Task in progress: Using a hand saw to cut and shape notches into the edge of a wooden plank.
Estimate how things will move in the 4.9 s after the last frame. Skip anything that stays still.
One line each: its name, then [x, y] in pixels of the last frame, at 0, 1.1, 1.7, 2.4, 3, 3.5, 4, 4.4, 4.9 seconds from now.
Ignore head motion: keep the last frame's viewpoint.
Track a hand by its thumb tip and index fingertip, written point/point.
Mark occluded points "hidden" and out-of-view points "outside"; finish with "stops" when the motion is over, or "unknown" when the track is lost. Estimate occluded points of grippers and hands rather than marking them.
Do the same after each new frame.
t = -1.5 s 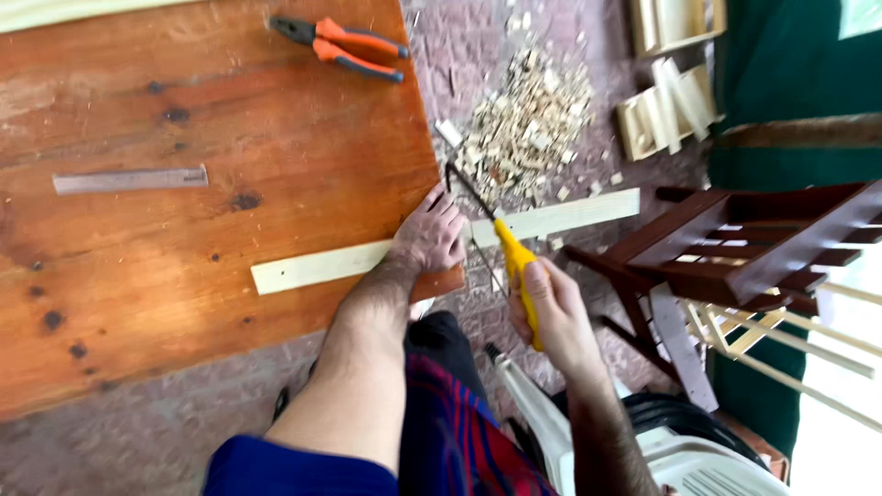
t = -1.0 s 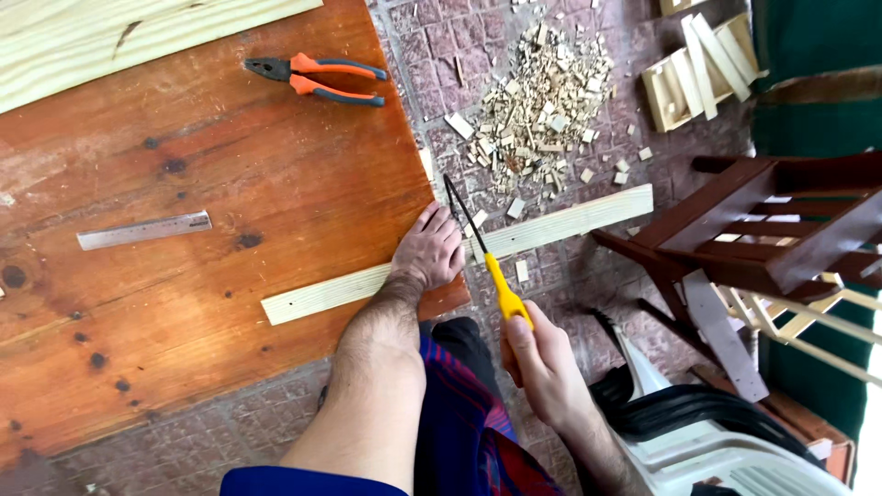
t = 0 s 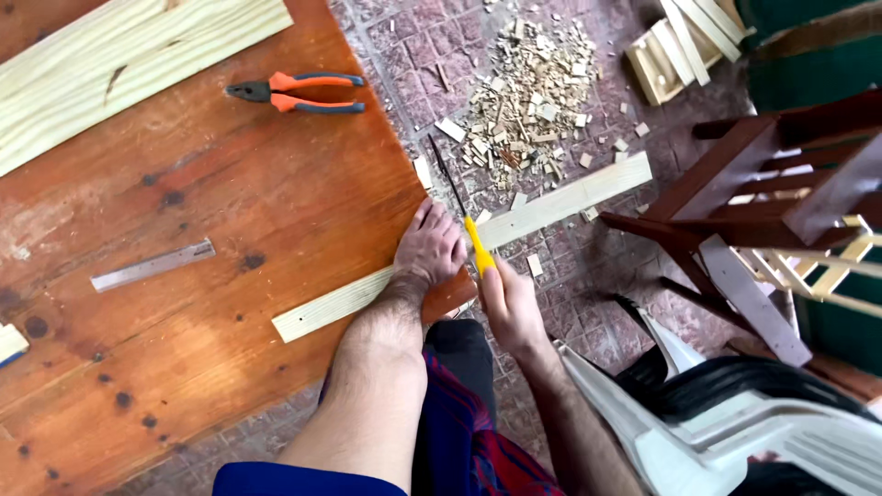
hacksaw with yellow handle: [466, 218] [483, 267] [473, 240] [462, 212] [471, 245] [465, 212] [476, 230] [479, 259] [483, 281]
left hand: [465, 242]/[452, 235] [463, 241]/[456, 232] [464, 240]/[452, 232] [463, 239]/[450, 232] [463, 238]/[450, 228] [463, 236]/[450, 229] [463, 239]/[451, 230] [466, 234]/[460, 224] [456, 234]/[467, 224]
right hand: [496, 278]/[488, 300] [518, 338]/[511, 369] [505, 298]/[498, 335] [488, 263]/[483, 296] [501, 295]/[502, 326] [501, 258]/[491, 299] [521, 274]/[506, 316] [515, 309]/[500, 343] [518, 331]/[504, 365]

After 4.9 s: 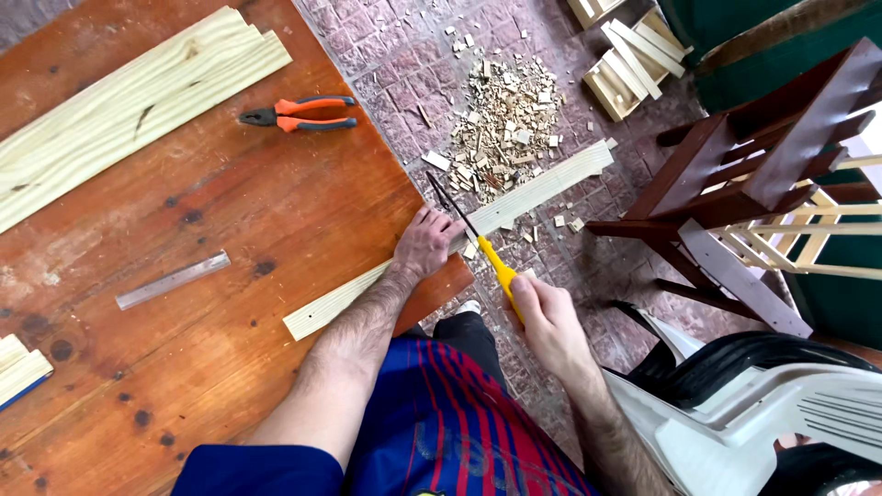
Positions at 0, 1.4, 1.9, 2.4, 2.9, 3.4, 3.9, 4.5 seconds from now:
hacksaw with yellow handle: [480, 240] [463, 177] [566, 190] [557, 221] [575, 247] [566, 257] [547, 259] [512, 245]
narrow pale wooden plank: [452, 238] [452, 249] [455, 242] [431, 244] [447, 250] [450, 241] [429, 227] [441, 229]
left hand: [454, 234]/[462, 225] [465, 250]/[449, 225] [467, 250]/[451, 231] [460, 242]/[448, 232] [454, 270]/[448, 235] [452, 250]/[440, 241] [432, 217]/[422, 217] [446, 246]/[434, 219]
right hand: [516, 278]/[507, 314] [523, 189]/[502, 224] [601, 239]/[574, 274] [603, 262]/[573, 289] [617, 287]/[586, 311] [614, 301]/[584, 322] [590, 308]/[561, 331] [553, 299]/[538, 327]

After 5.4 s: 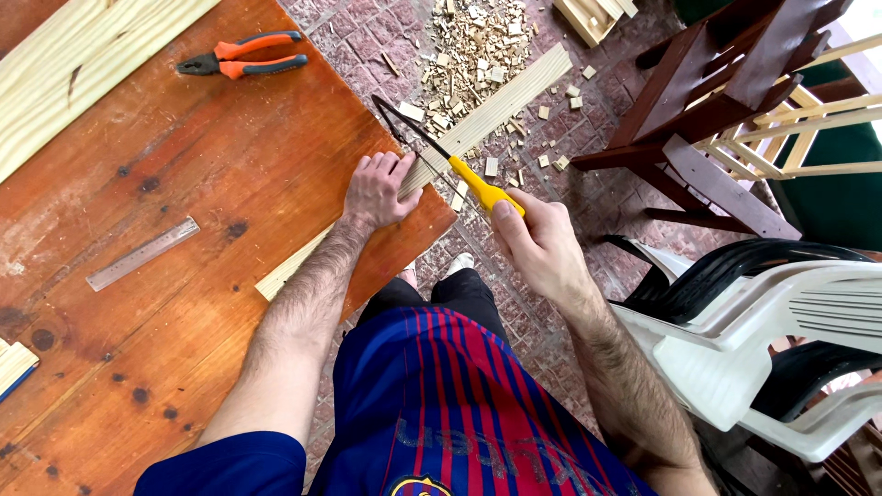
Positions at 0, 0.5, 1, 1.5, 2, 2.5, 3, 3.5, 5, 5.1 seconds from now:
hacksaw with yellow handle: [445, 156] [424, 141] [396, 118] [399, 115] [411, 138] [418, 133] [382, 91] [400, 130] [362, 92] [343, 98]
narrow pale wooden plank: [416, 172] [417, 170] [420, 172] [423, 178] [424, 178] [422, 173] [423, 171] [419, 182] [297, 275] [287, 289]
left hand: [421, 193]/[412, 155] [421, 192]/[412, 156] [422, 194]/[414, 153] [424, 198]/[420, 159] [427, 196]/[420, 162] [427, 190]/[419, 156] [425, 194]/[418, 157] [430, 191]/[420, 157] [362, 217]/[358, 185] [352, 223]/[350, 194]
right hand: [500, 203]/[497, 241] [468, 182]/[471, 211] [442, 156]/[443, 180] [432, 160]/[438, 189] [465, 193]/[466, 229] [486, 182]/[480, 224] [421, 126]/[424, 162] [451, 172]/[455, 204] [426, 196]/[445, 183] [406, 192]/[420, 175]

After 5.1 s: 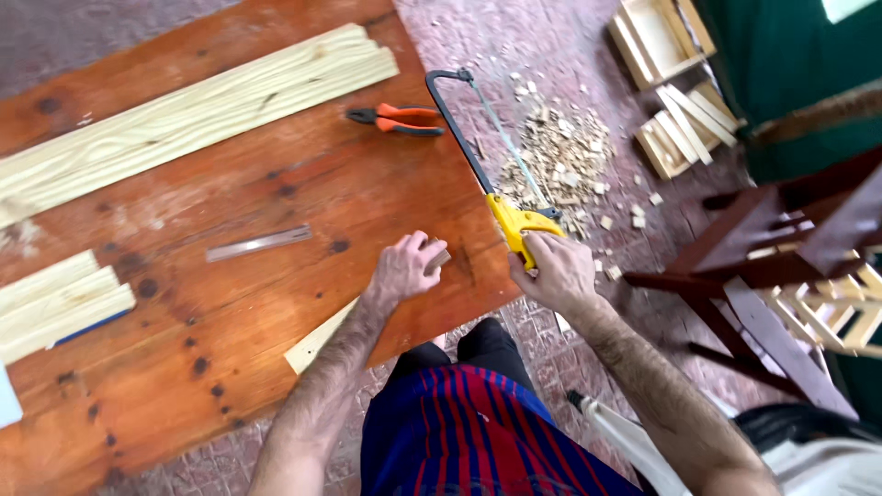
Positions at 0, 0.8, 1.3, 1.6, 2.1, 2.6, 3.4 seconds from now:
hacksaw with yellow handle: [493, 172] [398, 151] [348, 172] [303, 128] [250, 46] [247, 32] [237, 24]
left hand: [436, 270]/[443, 245] [415, 262]/[403, 237] [301, 211]/[299, 210] [232, 182]/[234, 186] [180, 105]/[182, 116] [169, 82]/[169, 96] [181, 85]/[187, 99]
right hand: [511, 256]/[526, 246] [462, 215]/[472, 204] [443, 196]/[442, 186] [400, 129]/[398, 122] [354, 51]/[346, 42] [352, 40]/[344, 36] [343, 56]/[335, 43]

